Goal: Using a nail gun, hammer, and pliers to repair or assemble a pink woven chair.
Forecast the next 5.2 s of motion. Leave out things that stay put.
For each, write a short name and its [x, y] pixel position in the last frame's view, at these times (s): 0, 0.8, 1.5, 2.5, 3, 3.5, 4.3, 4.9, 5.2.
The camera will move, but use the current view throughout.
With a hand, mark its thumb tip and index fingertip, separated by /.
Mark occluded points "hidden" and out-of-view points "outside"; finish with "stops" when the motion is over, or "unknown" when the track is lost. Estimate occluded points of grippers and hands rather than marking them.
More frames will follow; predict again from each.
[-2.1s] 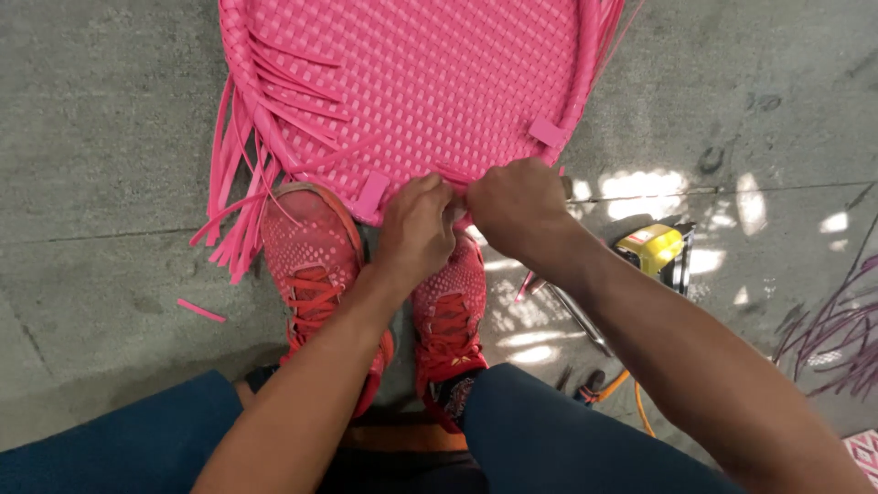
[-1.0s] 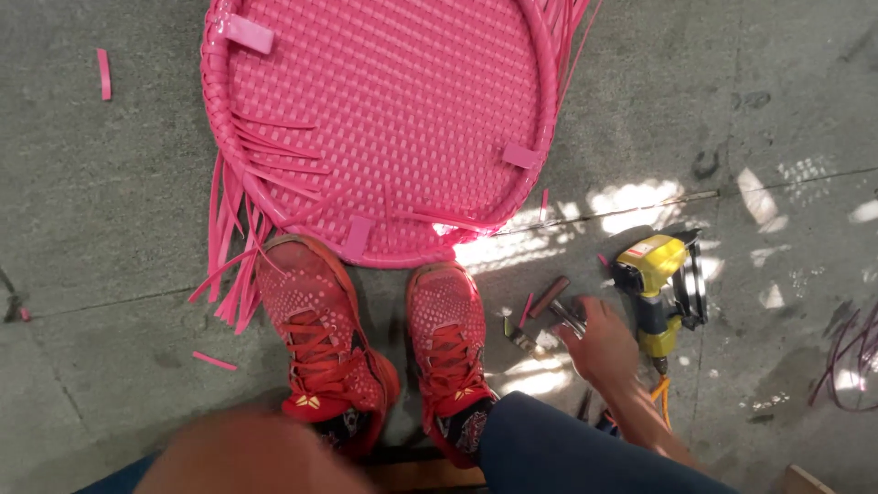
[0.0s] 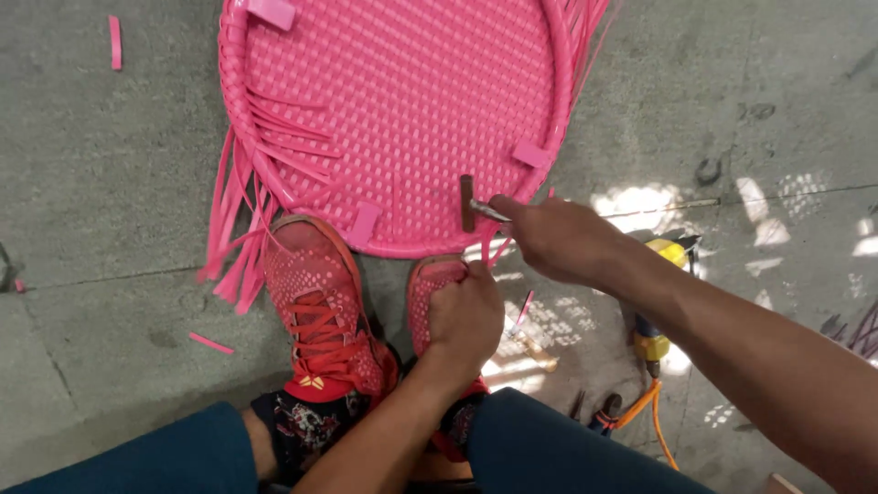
small metal hammer: [486, 210] [495, 175] [582, 276] [561, 320] stops
left hand: [486, 291]/[471, 275] [481, 290]/[471, 279] [460, 221]/[446, 211] [473, 239]/[489, 218] [470, 237]/[487, 222] [459, 246]/[486, 223] [454, 250]/[481, 239] stops
right hand: [527, 208]/[511, 188] [507, 200]/[507, 195] [572, 286]/[588, 286] [477, 207]/[480, 201] [531, 254]/[519, 227] [528, 266]/[510, 228] [660, 295]/[693, 266] [629, 307]/[685, 269] [623, 309]/[682, 268]

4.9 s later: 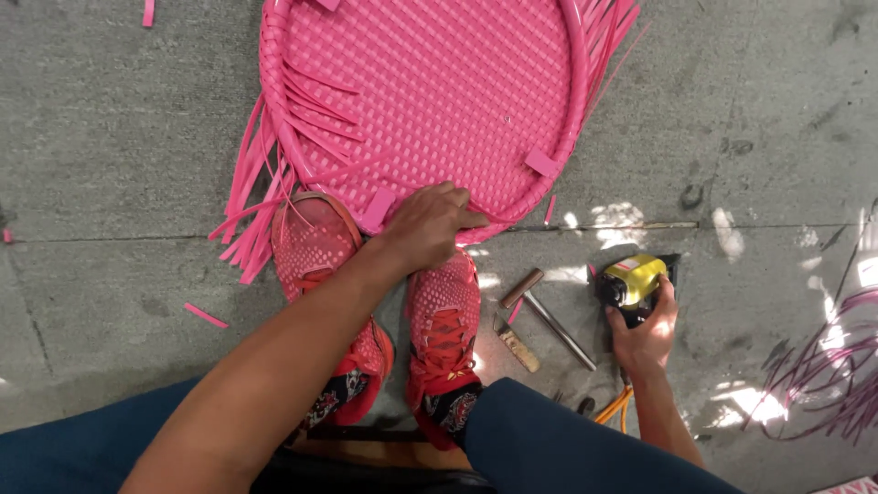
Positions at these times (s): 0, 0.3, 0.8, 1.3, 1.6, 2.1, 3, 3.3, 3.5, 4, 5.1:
left hand: [450, 232]/[483, 220] [455, 233]/[483, 226] [475, 239]/[470, 228] [492, 215]/[465, 207] [488, 206]/[468, 205] [484, 206]/[471, 208] [478, 213]/[468, 211] [474, 214]/[466, 211] [472, 214]/[463, 211] [470, 221]/[492, 213] [461, 222]/[488, 208]
right hand: [609, 308]/[665, 275] [604, 308]/[663, 274] [599, 287]/[616, 260] [529, 258]/[531, 216] [528, 246]/[529, 202] [532, 248]/[514, 205] [515, 228]/[494, 187] [580, 220]/[584, 198] [646, 274]/[651, 256] [568, 280]/[568, 264] [559, 249]/[580, 207]

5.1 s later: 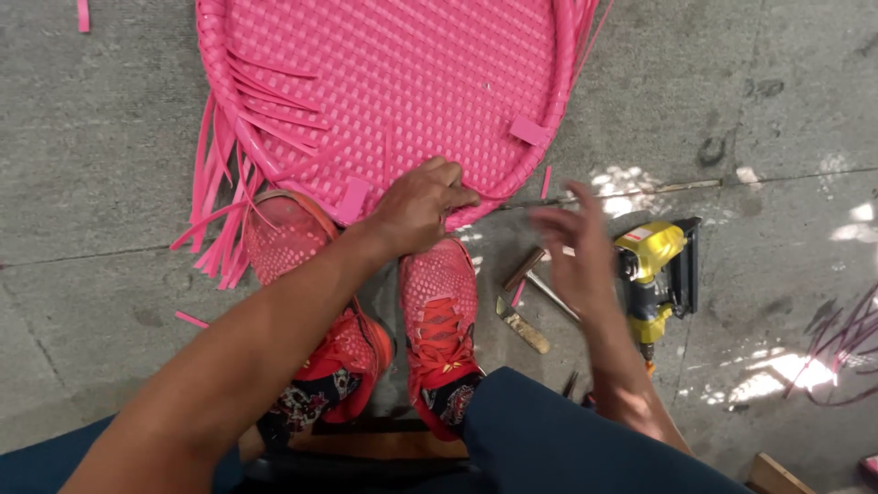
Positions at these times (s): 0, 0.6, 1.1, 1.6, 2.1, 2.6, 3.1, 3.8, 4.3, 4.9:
yellow nail gun with orange hose: [656, 274] [640, 259] [632, 258] [638, 253] [659, 267] [478, 180] [455, 174] [482, 169] [629, 239] [602, 245]
wooden-handled knife: [523, 328] [523, 328] [523, 328] [523, 328] [523, 328] [523, 328] [523, 328] [523, 328] [523, 328] [515, 302]
left hand: [445, 215]/[474, 197] [442, 218]/[468, 202] [440, 211]/[466, 199] [435, 213]/[463, 201] [438, 214]/[457, 201] stops
right hand: [553, 234]/[571, 187] [615, 290]/[679, 247] [614, 274]/[676, 229] [617, 273]/[682, 226] [656, 246]/[688, 186] [472, 155]/[480, 144] [453, 150]/[465, 152] [464, 142]/[474, 122] [617, 260]/[649, 205] [509, 281]/[507, 266]

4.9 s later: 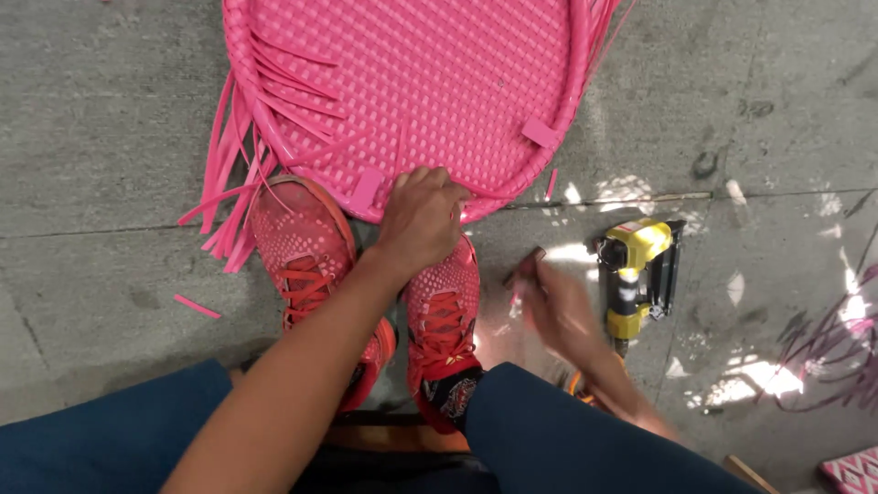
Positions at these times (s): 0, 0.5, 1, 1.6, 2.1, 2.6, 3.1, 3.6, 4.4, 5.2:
small metal hammer: [528, 268] [528, 268] [528, 268] [528, 268] [543, 296] [596, 100] [495, 190] [552, 256] [543, 305] [543, 305]
wooden-handled knife: [519, 305] [533, 210] [524, 189] [524, 203] [513, 327] stops
left hand: [454, 209]/[467, 199] [445, 196]/[456, 176] [436, 200]/[455, 180] [430, 223]/[438, 215] [479, 227]/[478, 211] [498, 270]/[485, 247] [491, 266]/[483, 251] [469, 181]/[460, 181] [475, 239]/[485, 215] [470, 215]/[487, 190]
right hand: [517, 284]/[515, 269] [491, 213]/[486, 203] [476, 201]/[489, 198] [493, 210]/[497, 205] [531, 305]/[549, 288] [589, 143]/[595, 86] [534, 199]/[511, 166] [553, 270]/[564, 261] [492, 188]/[509, 185] [498, 168]/[503, 151]

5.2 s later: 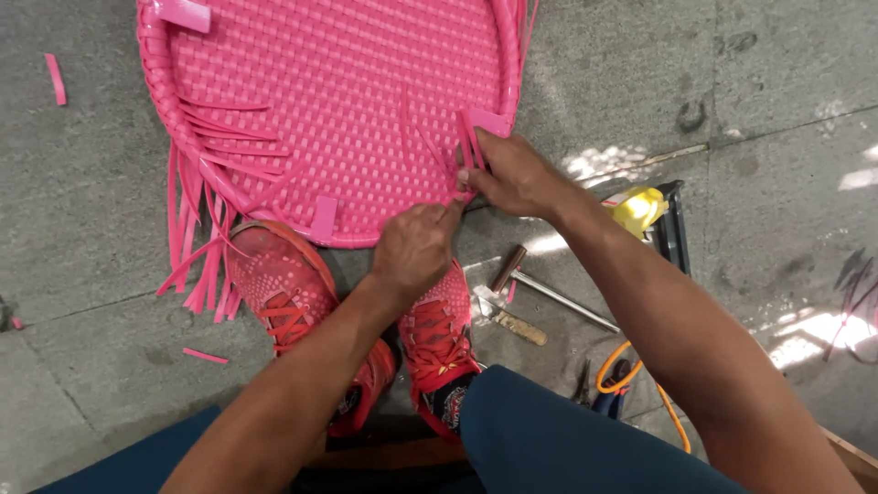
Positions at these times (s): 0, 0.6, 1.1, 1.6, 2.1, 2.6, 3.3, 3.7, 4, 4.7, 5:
blue-handled screwdriver: hidden hidden hidden hidden hidden [525, 386] [505, 316] [491, 268] [481, 243] [456, 181] [448, 144]
left hand: [444, 227]/[455, 199] [427, 212]/[447, 202] [427, 217]/[449, 204] [449, 206]/[449, 201] [456, 207]/[463, 201] [465, 216]/[477, 208] [462, 221]/[460, 217] [506, 266]/[484, 251] [429, 228]/[422, 244] [446, 202]/[443, 185] [463, 153]/[439, 170]
right hand: [460, 176]/[462, 157] [468, 186]/[468, 156] [465, 192]/[469, 166] [470, 209]/[468, 183] [511, 328]/[515, 312] [618, 377]/[621, 375] [523, 368]/[521, 352] [510, 290]/[512, 267] [468, 217]/[463, 198] [480, 241]/[458, 222] [479, 199]/[468, 186]

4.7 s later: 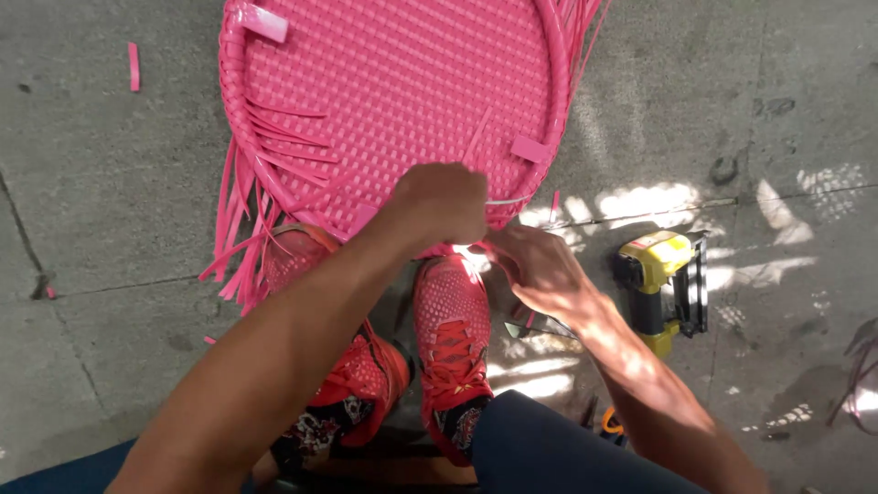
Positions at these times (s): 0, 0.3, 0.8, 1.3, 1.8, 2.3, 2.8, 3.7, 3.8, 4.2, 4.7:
blue-handled screwdriver: [483, 203] [480, 168] [438, 209] [436, 206] [456, 215] [449, 212] [490, 200] [472, 207] [481, 199] [473, 200] [460, 208]
left hand: [476, 223]/[474, 207] [498, 179]/[472, 192] [470, 213]/[453, 210] [473, 218]/[448, 216] [478, 214]/[450, 217] [471, 216]/[447, 216] [482, 220]/[482, 215] [471, 226]/[467, 213] [470, 226]/[465, 213] [481, 212]/[465, 210] [469, 217]/[453, 215]
right hand: [504, 264]/[485, 243] [507, 224]/[497, 210] [515, 208]/[511, 228] [507, 208]/[507, 229] [506, 209]/[512, 228] [496, 204]/[511, 212] [512, 219]/[510, 217] [517, 221]/[507, 198] [527, 220]/[514, 184] [545, 229]/[515, 168] [547, 229]/[530, 172]

